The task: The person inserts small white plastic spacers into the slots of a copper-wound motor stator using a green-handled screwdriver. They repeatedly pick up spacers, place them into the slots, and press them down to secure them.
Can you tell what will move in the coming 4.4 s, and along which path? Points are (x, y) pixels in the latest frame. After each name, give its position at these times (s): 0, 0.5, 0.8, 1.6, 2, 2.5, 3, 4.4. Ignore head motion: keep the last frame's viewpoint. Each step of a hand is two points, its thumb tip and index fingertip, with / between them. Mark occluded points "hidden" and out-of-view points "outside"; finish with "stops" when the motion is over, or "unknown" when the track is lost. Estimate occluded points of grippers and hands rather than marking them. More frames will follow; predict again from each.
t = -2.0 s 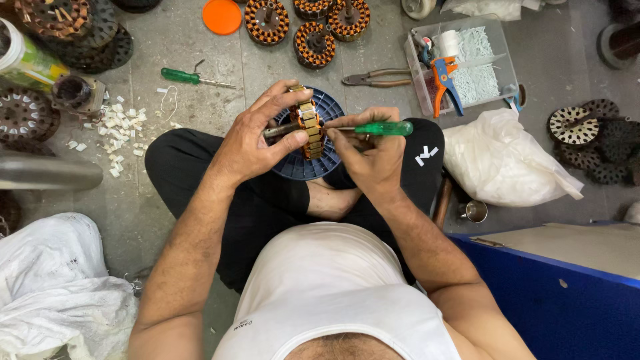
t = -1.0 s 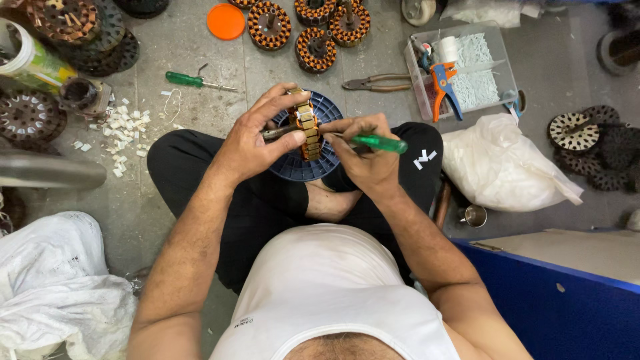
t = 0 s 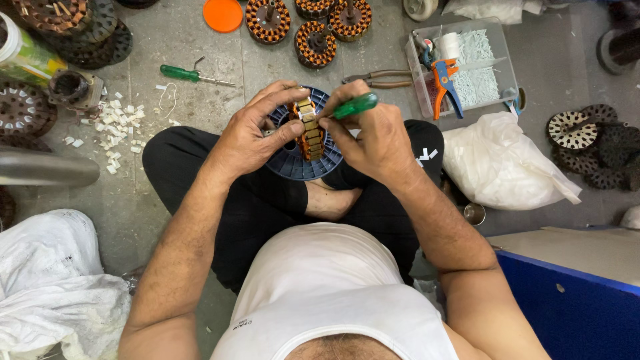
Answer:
copper-wound motor stator with shaft: (309, 126) (309, 128) (310, 128) (310, 130) (311, 112) (307, 130) (307, 130) (314, 126)
green-handled screwdriver: (346, 110) (366, 110) (367, 87) (370, 144) (346, 207) stops
small white plastic spacer: hidden hidden (382, 170) (382, 170) (382, 170) (362, 191) (338, 215) (332, 134)
left hand: (304, 128)/(305, 93) (303, 131)/(304, 97) (303, 130)/(305, 96) (303, 129)/(308, 94) (295, 127)/(291, 80) (270, 134)/(262, 103) (329, 214)/(332, 211) (307, 134)/(299, 96)
right hand: (322, 121)/(333, 106) (332, 121)/(352, 102) (338, 111)/(356, 82) (359, 171)/(367, 151) (379, 197)/(381, 185) (372, 185)/(383, 178) (345, 218)/(350, 212) (338, 142)/(339, 129)

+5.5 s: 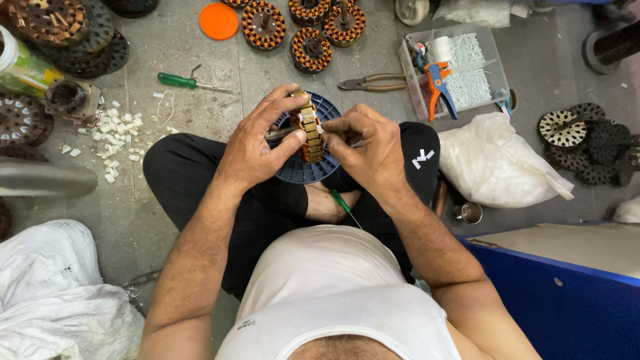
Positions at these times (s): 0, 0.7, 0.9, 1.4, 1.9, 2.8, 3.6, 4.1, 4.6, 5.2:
green-handled screwdriver: (346, 208) (346, 208) (346, 208) (346, 208) (346, 208) (346, 208) (347, 207) (389, 152) (378, 127) (365, 114)
left hand: (302, 137)/(304, 98) (302, 139)/(305, 100) (302, 140)/(305, 102) (302, 139)/(306, 98) (303, 143)/(304, 101) (302, 145)/(305, 100) (303, 149)/(288, 90) (302, 143)/(297, 91) (298, 141)/(301, 89) (302, 137)/(301, 95)
right hand: (327, 137)/(327, 126) (329, 137)/(326, 122) (328, 136)/(325, 122) (321, 134)/(322, 124) (323, 135)/(324, 127) (341, 166)/(346, 161) (344, 218)/(341, 203) (371, 162)/(383, 142) (345, 133)/(372, 114) (331, 126)/(362, 105)

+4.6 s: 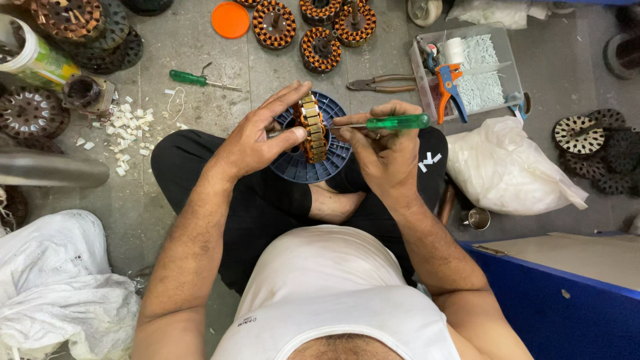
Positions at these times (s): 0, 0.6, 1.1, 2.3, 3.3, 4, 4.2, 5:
green-handled screwdriver: (382, 124) (369, 111) (378, 117) (381, 129) (369, 110) (368, 85) (366, 85) (361, 223)
left hand: (303, 137)/(307, 86) (307, 134)/(307, 91) (301, 133)/(306, 93) (299, 124)/(307, 93) (305, 127)/(306, 98) (306, 127)/(306, 97) (305, 128)/(306, 99) (316, 155)/(305, 84)
right hand: (349, 131)/(377, 111) (336, 123)/(367, 102) (342, 125)/(372, 109) (343, 130)/(370, 115) (335, 120)/(358, 100) (343, 108)/(363, 76) (339, 109)/(362, 76) (379, 232)/(373, 213)

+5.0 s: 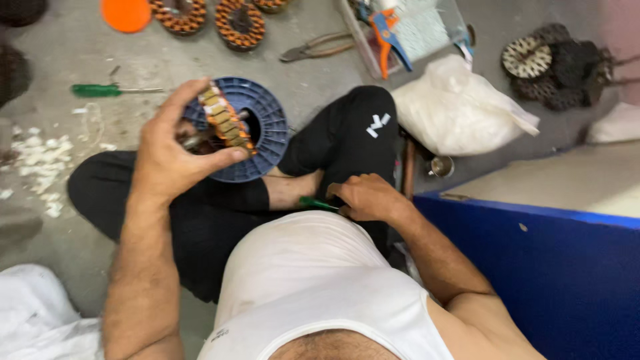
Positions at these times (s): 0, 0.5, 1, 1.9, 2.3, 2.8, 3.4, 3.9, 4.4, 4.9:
copper-wound motor stator with shaft: (224, 120) (233, 120) (226, 128) stops
green-handled screwdriver: (326, 206) (308, 208) stops
small white plastic spacer: (371, 132) (371, 132) (360, 140) (278, 216) (275, 206) (254, 138) (249, 134) stops
left hand: (243, 158)/(206, 84) (251, 161)/(220, 84) (232, 165)/(183, 106) (275, 225)/(271, 217) (274, 211)/(269, 205) (231, 151)/(215, 104) (230, 146)/(215, 104) (230, 147)/(217, 108) (230, 150)/(221, 111) (226, 151)/(215, 110)
right hand: (341, 213)/(331, 195) (375, 141)/(382, 131) (362, 145)/(369, 140) (288, 217)/(285, 207) (281, 206)/(279, 197) (263, 147)/(259, 132) (257, 141)/(257, 130) (257, 141)/(256, 132) (258, 137)/(256, 129) (257, 133)/(254, 121)

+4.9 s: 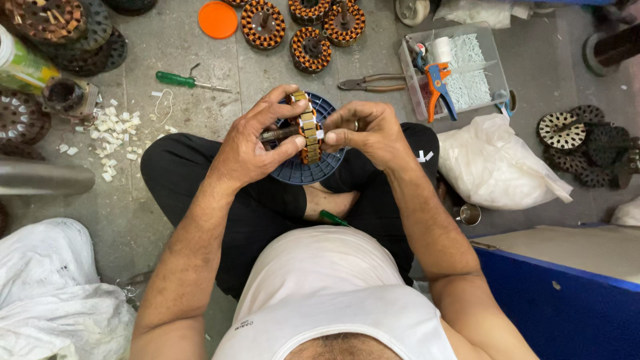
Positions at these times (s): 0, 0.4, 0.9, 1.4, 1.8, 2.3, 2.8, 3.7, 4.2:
green-handled screwdriver: (335, 219) (335, 219) (335, 219) (335, 219) (329, 221) (345, 192) (392, 151) (350, 153) (368, 125)
left hand: (302, 144)/(304, 107) (303, 148)/(303, 108) (299, 148)/(300, 111) (304, 153)/(299, 105) (314, 170)/(295, 97) (311, 163)/(291, 92) (302, 151)/(291, 88) (306, 150)/(306, 101) (305, 147)/(306, 102)
right hand: (329, 136)/(329, 125) (323, 140)/(322, 130) (319, 139)/(323, 128) (334, 156)/(335, 150) (339, 229)/(334, 213) (347, 206)/(342, 192) (373, 154)/(387, 140) (325, 146)/(353, 137) (338, 135)/(367, 120)

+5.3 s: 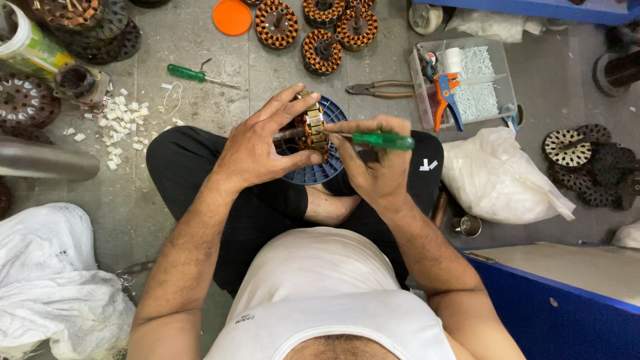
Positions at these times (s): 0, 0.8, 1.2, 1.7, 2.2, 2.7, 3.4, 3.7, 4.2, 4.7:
copper-wound motor stator with shaft: (314, 127) (313, 125) (313, 129) (313, 128) (314, 127) (314, 126) (312, 128) (314, 125) (320, 120) (337, 114)
green-handled screwdriver: (372, 139) (369, 114) (358, 117) (337, 111) (362, 111) (361, 103) (365, 87) (367, 98) (356, 183) (380, 205)
left hand: (322, 165)/(315, 98) (320, 164)/(307, 111) (318, 164)/(306, 133) (319, 161)/(303, 132) (319, 160)/(308, 136) (317, 158)/(305, 134) (319, 162)/(310, 135) (318, 160)/(308, 137) (321, 154)/(309, 125) (318, 129)/(302, 108)
right hand: (338, 138)/(367, 124) (335, 122)/(353, 99) (334, 125)/(352, 104) (322, 125)/(333, 101) (331, 122)/(349, 104) (334, 119)/(354, 95) (340, 109)/(362, 77) (339, 116)/(360, 91) (376, 198)/(369, 178) (444, 160)/(453, 149)

